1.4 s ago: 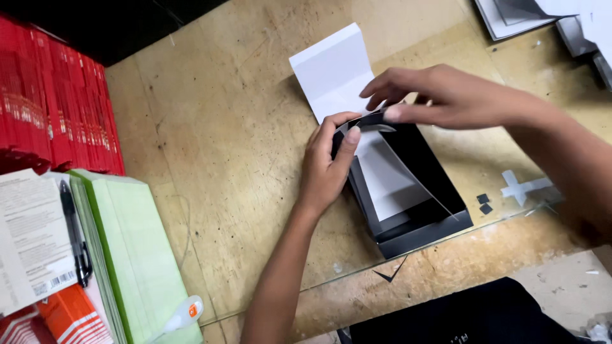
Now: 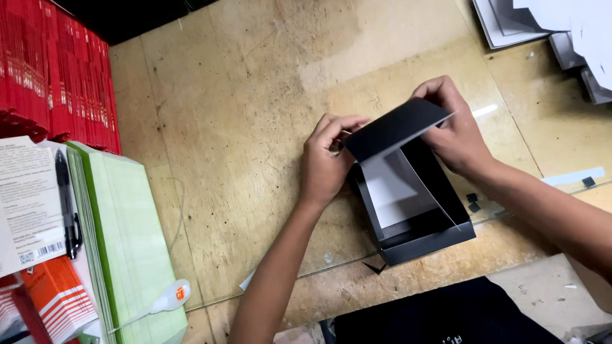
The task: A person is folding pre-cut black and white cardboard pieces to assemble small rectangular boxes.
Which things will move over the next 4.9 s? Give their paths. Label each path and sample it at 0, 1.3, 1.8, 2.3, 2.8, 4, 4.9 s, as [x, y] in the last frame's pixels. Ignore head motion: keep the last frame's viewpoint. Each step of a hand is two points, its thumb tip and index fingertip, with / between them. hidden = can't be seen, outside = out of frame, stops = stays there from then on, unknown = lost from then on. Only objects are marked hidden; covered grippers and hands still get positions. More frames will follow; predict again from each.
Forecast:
black cardboard box with white interior: [406, 191] [410, 191] [412, 195] [412, 196] [425, 198] [432, 202] [437, 200]
left hand: [365, 133]/[368, 115] [364, 142]/[367, 131] [367, 143]/[356, 145] [337, 187]/[356, 157] [378, 215]/[352, 137] [376, 207]/[359, 151] [360, 161]/[373, 165]
right hand: [410, 122]/[416, 99] [441, 148]/[444, 130] [449, 133]/[428, 112] [444, 125]/[415, 130] [428, 158]/[401, 118] [409, 163]/[390, 133] [428, 146]/[392, 134]

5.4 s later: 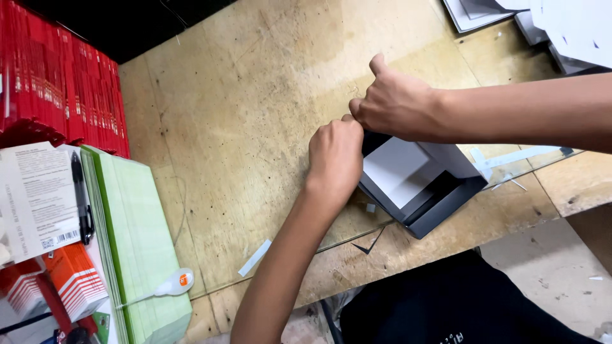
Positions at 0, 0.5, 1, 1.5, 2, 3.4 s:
black cardboard box with white interior: [416, 170] [400, 125] [397, 103] [396, 104] [394, 111] [394, 112]
left hand: [341, 141]/[349, 137] [365, 164]/[331, 99] [390, 159]/[367, 155] [395, 151]/[369, 150] [389, 179]/[370, 149] [390, 163]/[369, 145]
right hand: [386, 118]/[370, 100] [421, 194]/[401, 150] [415, 138]/[415, 137] [405, 170]/[401, 132] [405, 173]/[403, 147] [394, 161]/[400, 162]

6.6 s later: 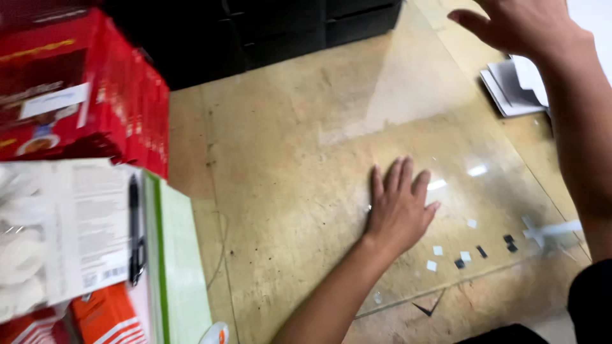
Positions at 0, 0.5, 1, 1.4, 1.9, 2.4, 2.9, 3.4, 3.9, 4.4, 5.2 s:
black and white die-cut cardboard box blank: [593, 33] outside [456, 139] [460, 145] [465, 150] [441, 144] [416, 133] [419, 136] [447, 180] [403, 182] [372, 220]
left hand: [439, 203]/[425, 170] [425, 203]/[415, 171] [348, 156]/[335, 147] [395, 190]/[339, 148] [404, 205]/[361, 144] [405, 184]/[363, 150] [279, 159]/[249, 151] [326, 162]/[324, 165] [407, 139]/[384, 103] [408, 178]/[382, 120] [295, 240]/[287, 184]
right hand: [474, 35]/[498, 24] [516, 79]/[523, 77] [502, 147]/[450, 115] outside [520, 123]/[519, 112] [484, 127]/[479, 108] [470, 110]/[460, 98] [472, 109]/[458, 96] [457, 155]/[430, 124] [440, 161]/[420, 127] [413, 184]/[407, 159]

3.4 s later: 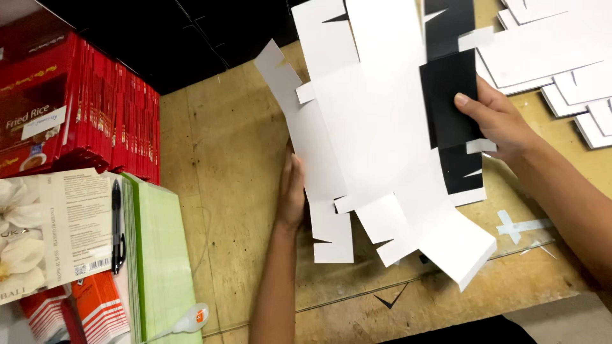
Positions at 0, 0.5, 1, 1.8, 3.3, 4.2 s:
black and white die-cut cardboard box blank: [382, 134] [402, 182] [367, 181] [333, 219] [336, 196] [350, 196]
left hand: [294, 160]/[296, 162] [364, 139]/[348, 99] [379, 175]/[354, 114] [270, 233]/[261, 181] [297, 181]/[266, 158] [286, 169]/[277, 152]
right hand: [459, 96]/[448, 80] [435, 149]/[411, 115] [421, 154]/[406, 116] [391, 179]/[386, 153] [365, 151]/[358, 105] [369, 146]/[364, 119]

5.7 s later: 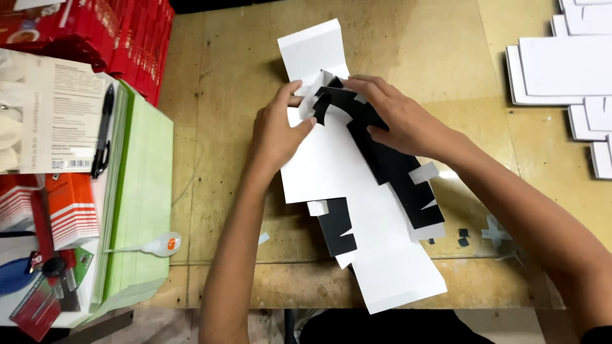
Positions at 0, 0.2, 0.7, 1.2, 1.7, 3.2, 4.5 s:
black and white die-cut cardboard box blank: [356, 172] [355, 173] [354, 176] [354, 187] [353, 193] [354, 210] [347, 215]
left hand: [313, 122]/[299, 81] [307, 118]/[313, 101] [294, 123]/[308, 98] [288, 134]/[303, 106] [294, 139]/[310, 112] [326, 150]/[331, 141] [338, 144]/[321, 165]
right hand: [376, 127]/[346, 81] [367, 122]/[340, 81] [366, 121]/[348, 106] [364, 128]/[351, 118] [358, 133]/[353, 124] [352, 150]/[353, 139] [377, 150]/[345, 142]

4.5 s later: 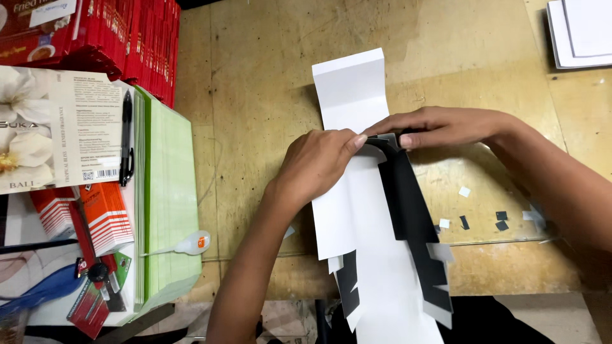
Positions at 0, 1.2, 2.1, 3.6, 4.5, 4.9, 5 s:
black and white die-cut cardboard box blank: [373, 210] [369, 218] [372, 216] [382, 267] [403, 262] [453, 203] [452, 211]
left hand: [360, 137]/[342, 159] [313, 147]/[333, 141] [338, 155]/[343, 150] [330, 204]/[345, 192] [329, 180]/[341, 156] [369, 204]/[317, 210] [373, 203]/[334, 147]
right hand: [403, 141]/[367, 133] [371, 141]/[374, 149] [373, 145]/[403, 82] [393, 207]/[386, 181] [385, 175]/[372, 160] [380, 144]/[342, 106] [403, 151]/[358, 122]

